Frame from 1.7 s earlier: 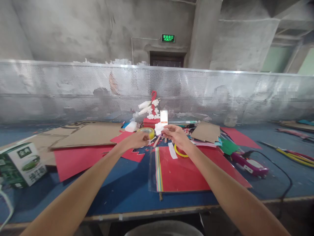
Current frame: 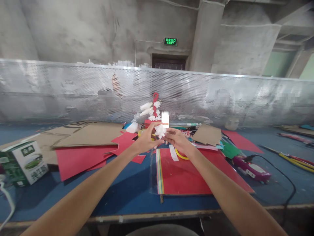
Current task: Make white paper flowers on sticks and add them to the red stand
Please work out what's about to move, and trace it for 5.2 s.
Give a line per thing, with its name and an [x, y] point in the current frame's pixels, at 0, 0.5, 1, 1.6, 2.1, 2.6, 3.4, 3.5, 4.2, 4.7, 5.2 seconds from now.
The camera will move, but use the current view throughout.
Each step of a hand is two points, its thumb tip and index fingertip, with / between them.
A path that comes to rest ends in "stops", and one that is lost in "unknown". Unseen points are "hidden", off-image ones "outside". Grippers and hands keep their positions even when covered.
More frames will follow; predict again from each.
left hand: [164, 141]/[162, 126] [160, 136]/[160, 134] [160, 135]/[160, 134] [158, 139]/[160, 131] [144, 143]/[145, 144] [156, 142]/[153, 144] [160, 136]/[160, 133] [160, 135]/[161, 132] [160, 134]/[160, 131] [162, 139]/[159, 127] [163, 137]/[163, 131]

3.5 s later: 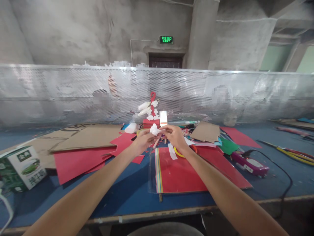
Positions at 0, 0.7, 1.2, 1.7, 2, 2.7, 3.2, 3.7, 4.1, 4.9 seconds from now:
white paper flower: [155, 130] [155, 129] [161, 126] [154, 133] [153, 132] [150, 130] [158, 130] [157, 131] [155, 135] [154, 141]
left hand: [158, 135]/[159, 132] [157, 134]/[157, 131] [160, 139]/[156, 126] [161, 137]/[161, 130] [157, 136]/[158, 133] [157, 134]/[156, 133] [156, 135]/[158, 127] [145, 131]/[146, 130] [143, 144]/[145, 145] [149, 132]/[150, 133]
right hand: [161, 131]/[159, 130] [161, 131]/[160, 130] [165, 132]/[166, 130] [161, 135]/[160, 134] [160, 135]/[159, 133] [158, 134]/[156, 133] [164, 132]/[164, 131] [164, 132]/[164, 130] [162, 135]/[162, 133] [159, 141]/[157, 133]

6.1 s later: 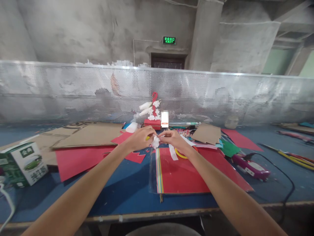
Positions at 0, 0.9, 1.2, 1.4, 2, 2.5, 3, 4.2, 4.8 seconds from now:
white paper flower: [156, 142] [162, 132] [158, 131] [158, 133] [156, 135] [156, 136] [157, 136] [155, 134] [154, 133]
left hand: [152, 137]/[156, 138] [160, 137]/[160, 124] [147, 138]/[148, 138] [142, 147]/[142, 149] [151, 141]/[151, 143] [154, 139]/[158, 140] [155, 138]/[158, 140] [163, 139]/[164, 128] [160, 136]/[160, 134]
right hand: [160, 139]/[158, 138] [167, 134]/[166, 130] [166, 132]/[165, 130] [164, 134]/[164, 132] [162, 136]/[162, 134] stops

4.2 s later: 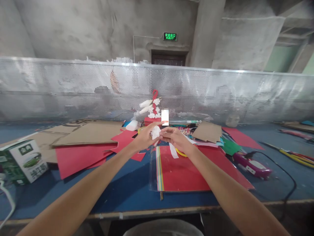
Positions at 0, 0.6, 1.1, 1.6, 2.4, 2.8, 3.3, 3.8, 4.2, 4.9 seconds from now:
white paper flower: [156, 132] [154, 131] [151, 132] [155, 131] [155, 130] [151, 128] [149, 127] [151, 125] [156, 127] [159, 126]
left hand: [163, 137]/[164, 126] [161, 134]/[160, 132] [156, 136]/[154, 137] [157, 135]/[156, 136] [155, 132]/[156, 133] [152, 131]/[152, 132] [152, 129]/[151, 131] [154, 127]/[154, 129] [159, 130]/[158, 131] [163, 129]/[162, 130]
right hand: [161, 134]/[161, 133] [162, 133]/[162, 133] [162, 144]/[162, 143] [176, 124]/[174, 124] [171, 123]/[170, 124] [173, 124]/[171, 125] [170, 119]/[169, 121] [160, 117]/[159, 119] [162, 129]/[163, 131] [166, 126]/[166, 128]

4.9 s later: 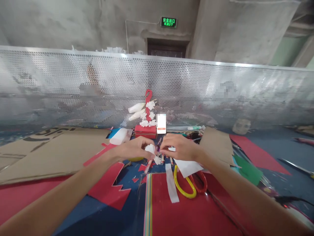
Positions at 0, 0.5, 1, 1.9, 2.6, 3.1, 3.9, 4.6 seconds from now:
white paper flower: [151, 150] [153, 151] [154, 144] [150, 142] [149, 137] [149, 138] [147, 142] [157, 130]
left hand: [156, 158]/[155, 157] [155, 159]/[156, 157] [164, 148]/[162, 145] [152, 145]/[153, 145] [156, 143]/[151, 141] [156, 142]/[152, 141] [149, 142]/[152, 140] [159, 140]/[158, 150]
right hand: [162, 151]/[162, 153] [162, 152]/[162, 154] [161, 140]/[163, 141] [161, 144]/[159, 148] [161, 137]/[164, 134] [155, 142]/[157, 140] [155, 144]/[159, 140] [163, 135]/[162, 137]

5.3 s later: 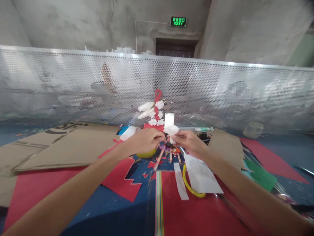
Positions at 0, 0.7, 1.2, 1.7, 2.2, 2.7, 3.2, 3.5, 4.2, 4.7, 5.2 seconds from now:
white paper flower: [171, 132] [168, 133] [169, 135] [168, 135] [166, 137] [166, 138] [168, 136] [169, 136] [169, 136] [166, 142] [171, 133]
left hand: [160, 139]/[164, 145] [165, 140]/[161, 146] [163, 141]/[162, 147] [161, 142]/[157, 149] [163, 144]/[156, 150] [164, 146]/[162, 153] [161, 141]/[164, 145] [160, 140]/[166, 142] [162, 141]/[164, 144] [157, 142]/[159, 147] [163, 140]/[163, 146]
right hand: [173, 136]/[170, 139] [168, 140]/[169, 141] [172, 141]/[171, 143] [169, 140]/[168, 143] [167, 142]/[166, 146] [166, 143]/[168, 144] [172, 140]/[170, 141] [172, 140]/[169, 144] [171, 141]/[172, 145] [169, 149]/[168, 149] [171, 139]/[170, 137]

